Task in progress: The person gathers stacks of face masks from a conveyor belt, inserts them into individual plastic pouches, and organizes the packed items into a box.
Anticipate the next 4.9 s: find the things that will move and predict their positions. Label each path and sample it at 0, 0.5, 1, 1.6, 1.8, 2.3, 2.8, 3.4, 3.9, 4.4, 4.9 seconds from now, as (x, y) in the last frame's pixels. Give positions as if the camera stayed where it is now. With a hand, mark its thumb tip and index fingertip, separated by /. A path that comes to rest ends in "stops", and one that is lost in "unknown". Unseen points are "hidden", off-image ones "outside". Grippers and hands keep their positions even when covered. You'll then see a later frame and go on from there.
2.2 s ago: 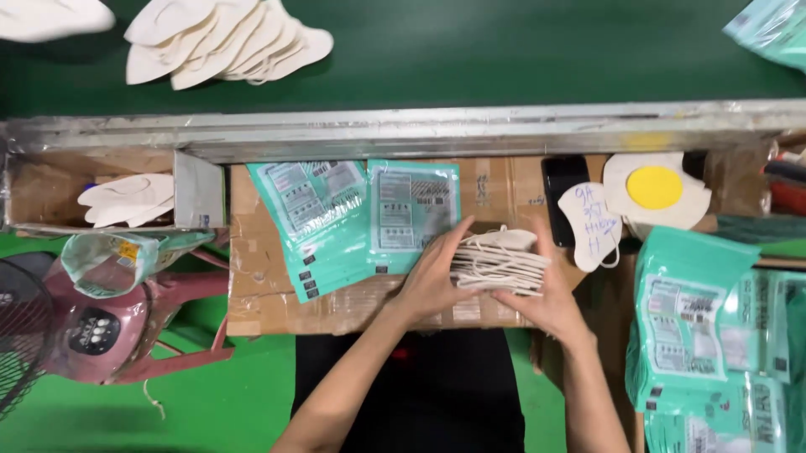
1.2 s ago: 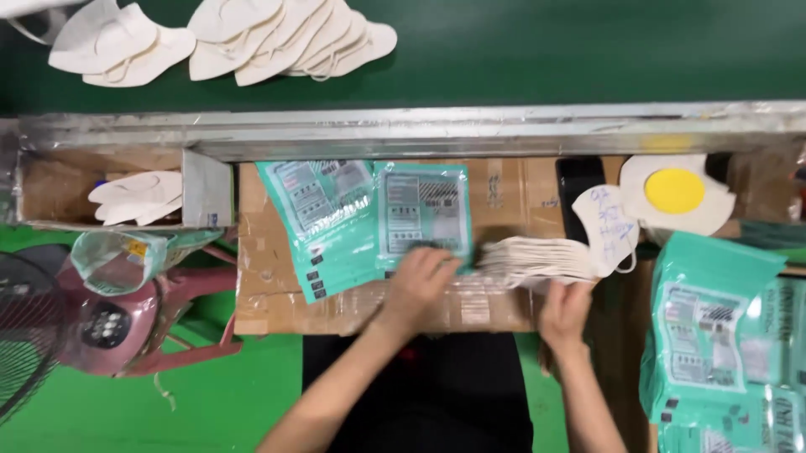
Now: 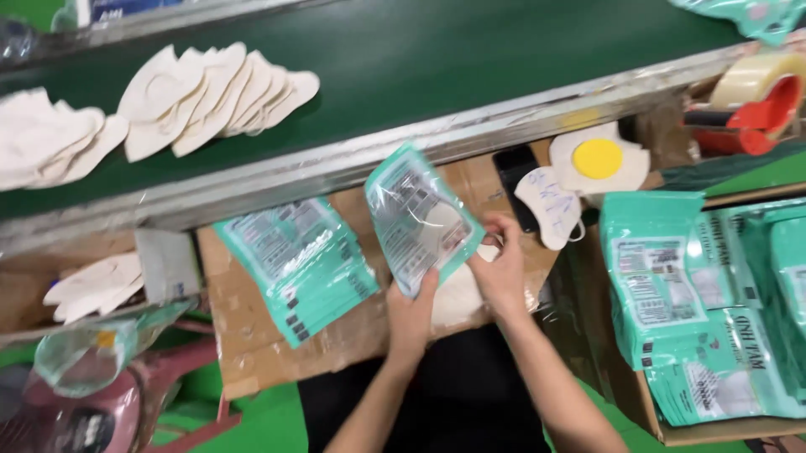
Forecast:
stack of white masks: (451, 271) (449, 234) (452, 281) (453, 297) (470, 240) hidden hidden hidden hidden hidden hidden
teal plastic pouch: (421, 216) (433, 227) (453, 271) (450, 282) (474, 225) outside stops
stack of white masks: (214, 98) (214, 98) (214, 98) (214, 98) (214, 98) (327, 140) (459, 261) (453, 251) (460, 276) (450, 252) (344, 265)
teal plastic pouch: (292, 258) (292, 258) (292, 258) (292, 258) (292, 258) (292, 258) (292, 258) (292, 258) (292, 258) (292, 258) (258, 256)
left hand: (430, 271)/(424, 264) (499, 320)/(497, 301) (407, 264)/(401, 253) (434, 269)/(427, 261) (419, 228)/(384, 206) (354, 164)/(364, 141) (455, 301)/(414, 223) (442, 285)/(400, 221) (456, 301)/(416, 239) (430, 282)/(397, 237) (312, 264)/(311, 246)
right hand: (459, 249)/(479, 221) (471, 255)/(465, 254) (503, 240)/(503, 230) (477, 258)/(475, 251) (490, 215)/(506, 206) (464, 208)/(473, 160) (456, 282)/(483, 205) (453, 276)/(472, 200) (453, 296)/(478, 223) (471, 261)/(462, 245) (355, 248)/(354, 230)

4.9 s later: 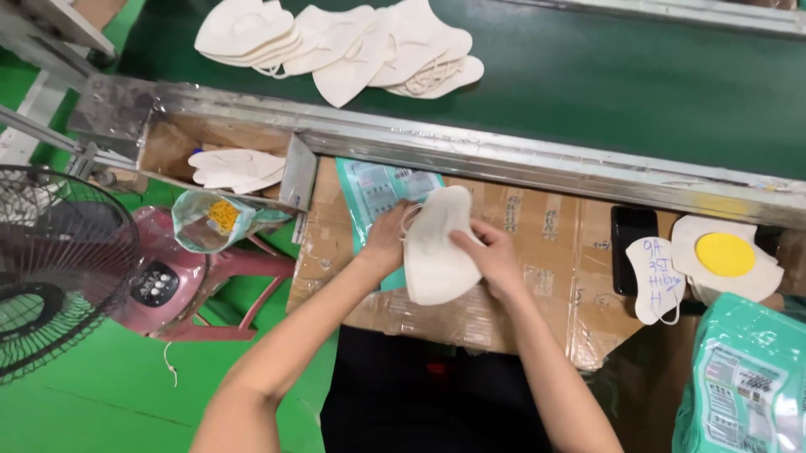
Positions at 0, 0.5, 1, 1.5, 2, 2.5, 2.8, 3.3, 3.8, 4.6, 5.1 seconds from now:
stack of white masks: (441, 245) (478, 276) (515, 298) (532, 241) (536, 287) (531, 314) (529, 304) hidden hidden hidden hidden
teal plastic pouch: (384, 204) (453, 217) (493, 216) (511, 233) (510, 277) (506, 318) (511, 304) outside stops
stack of white masks: (401, 53) (401, 53) (401, 53) (401, 53) (401, 53) (401, 53) (401, 53) (525, 71) (512, 204) (493, 221) (489, 252)
white mask with handwriting: (655, 278) (655, 278) (655, 278) (655, 278) (655, 278) (655, 278) (655, 278) (655, 278) (677, 258) outside outside
left hand: (412, 232)/(420, 216) (451, 246)/(454, 237) (493, 265)/(488, 252) (542, 313)/(539, 287) (505, 263)/(505, 250) (501, 270)/(499, 271) (516, 272)/(514, 264) (522, 116)/(471, 41) (560, 197)/(567, 162) (504, 255)/(508, 234) (495, 277)/(486, 227)
right hand: (460, 236)/(462, 219) (488, 269)/(500, 262) (521, 276)/(556, 239) (545, 282)/(535, 277) (590, 277)/(616, 257) (575, 279)/(578, 281) (555, 279)/(559, 274) (663, 73)/(669, 69) (654, 278)/(681, 264) outside (534, 301)/(606, 234)

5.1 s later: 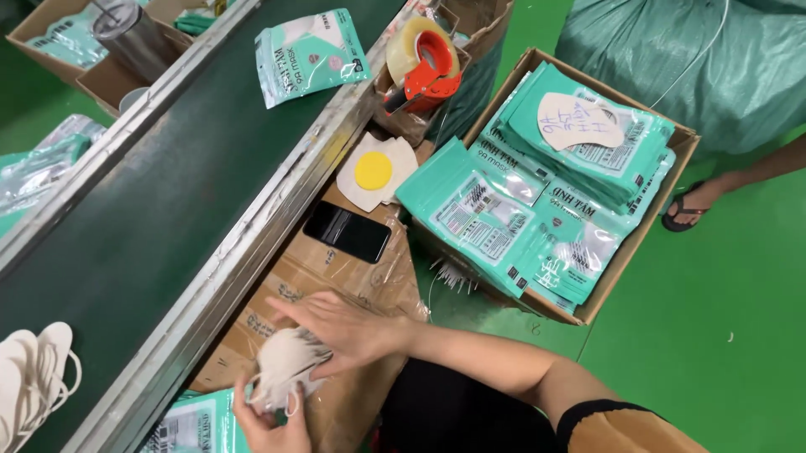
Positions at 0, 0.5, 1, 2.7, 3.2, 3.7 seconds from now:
stack of white masks: (287, 365) (318, 359) (304, 322) (256, 371) (289, 383) (328, 397)
teal plastic pouch: (195, 428) (195, 428) outside (254, 381) (283, 384) (316, 388)
left hand: (304, 380)/(248, 372) (346, 366)/(303, 350) (253, 432)/(238, 429) unknown
right hand: (310, 389)/(265, 305) (336, 387)/(305, 318) (321, 309)/(315, 302) (306, 386)/(292, 379) (303, 390)/(293, 356) (326, 333)/(328, 327)

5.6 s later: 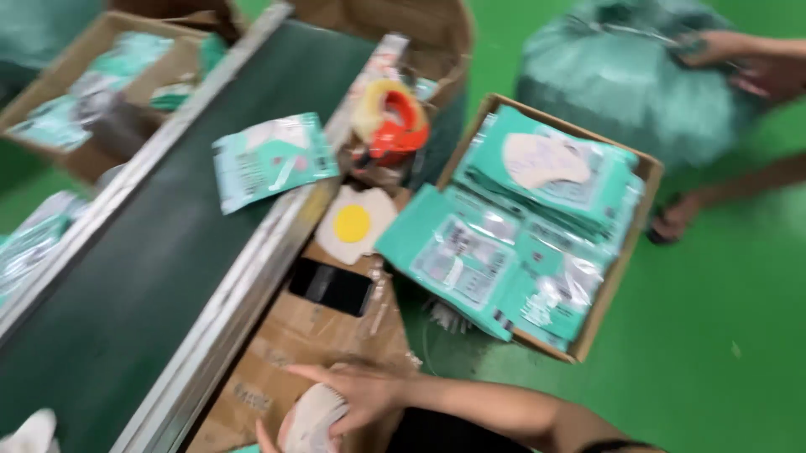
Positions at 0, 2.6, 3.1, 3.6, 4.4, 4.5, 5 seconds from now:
stack of white masks: (315, 422) hidden hidden hidden outside outside outside
teal plastic pouch: hidden (257, 380) (272, 384) (286, 387) (298, 445) (290, 420) (268, 375)
right hand: (333, 441)/(290, 362) (294, 423)/(291, 428) unknown

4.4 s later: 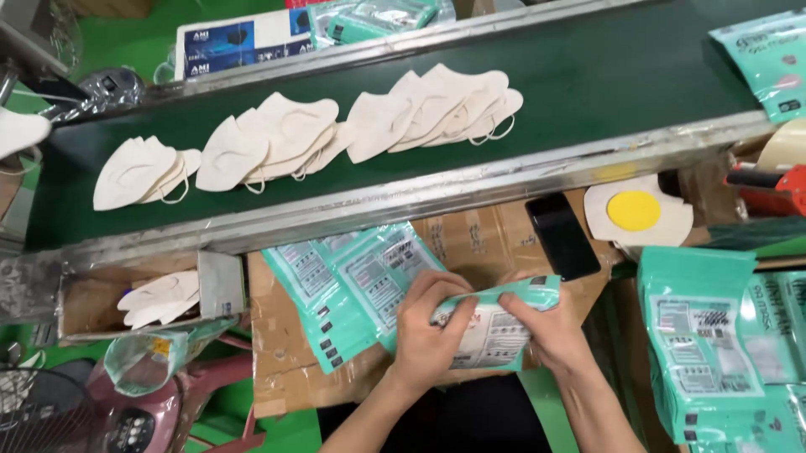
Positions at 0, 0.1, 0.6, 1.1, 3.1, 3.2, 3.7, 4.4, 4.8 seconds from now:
stack of white masks: (489, 333) (501, 315) (516, 274) (560, 225) hidden hidden hidden hidden hidden
teal plastic pouch: (491, 325) (506, 305) (524, 265) (576, 217) (781, 73) (781, 73) hidden hidden hidden
stack of white masks: (435, 111) (435, 111) (435, 111) (435, 111) (748, 216) (518, 242) (479, 283) (523, 291) (461, 319)
teal plastic pouch: (388, 277) (388, 277) (388, 277) (388, 277) (388, 277) (388, 277) (388, 277) (388, 274) (400, 261)
left hand: (472, 299)/(467, 295) (481, 281)/(476, 275) (480, 245)/(487, 241) (482, 187)/(448, 141) (576, 300)/(592, 266) (572, 298)/(584, 264) (496, 317)/(459, 247) (419, 305)/(423, 295) (428, 297)/(426, 282)
right hand: (504, 300)/(504, 290) (513, 284)/(515, 277) (559, 248)/(564, 251) (600, 206)/(614, 200) outside (623, 270)/(632, 245) (487, 319)/(521, 248) (538, 279)/(538, 278) (467, 299)/(468, 288)

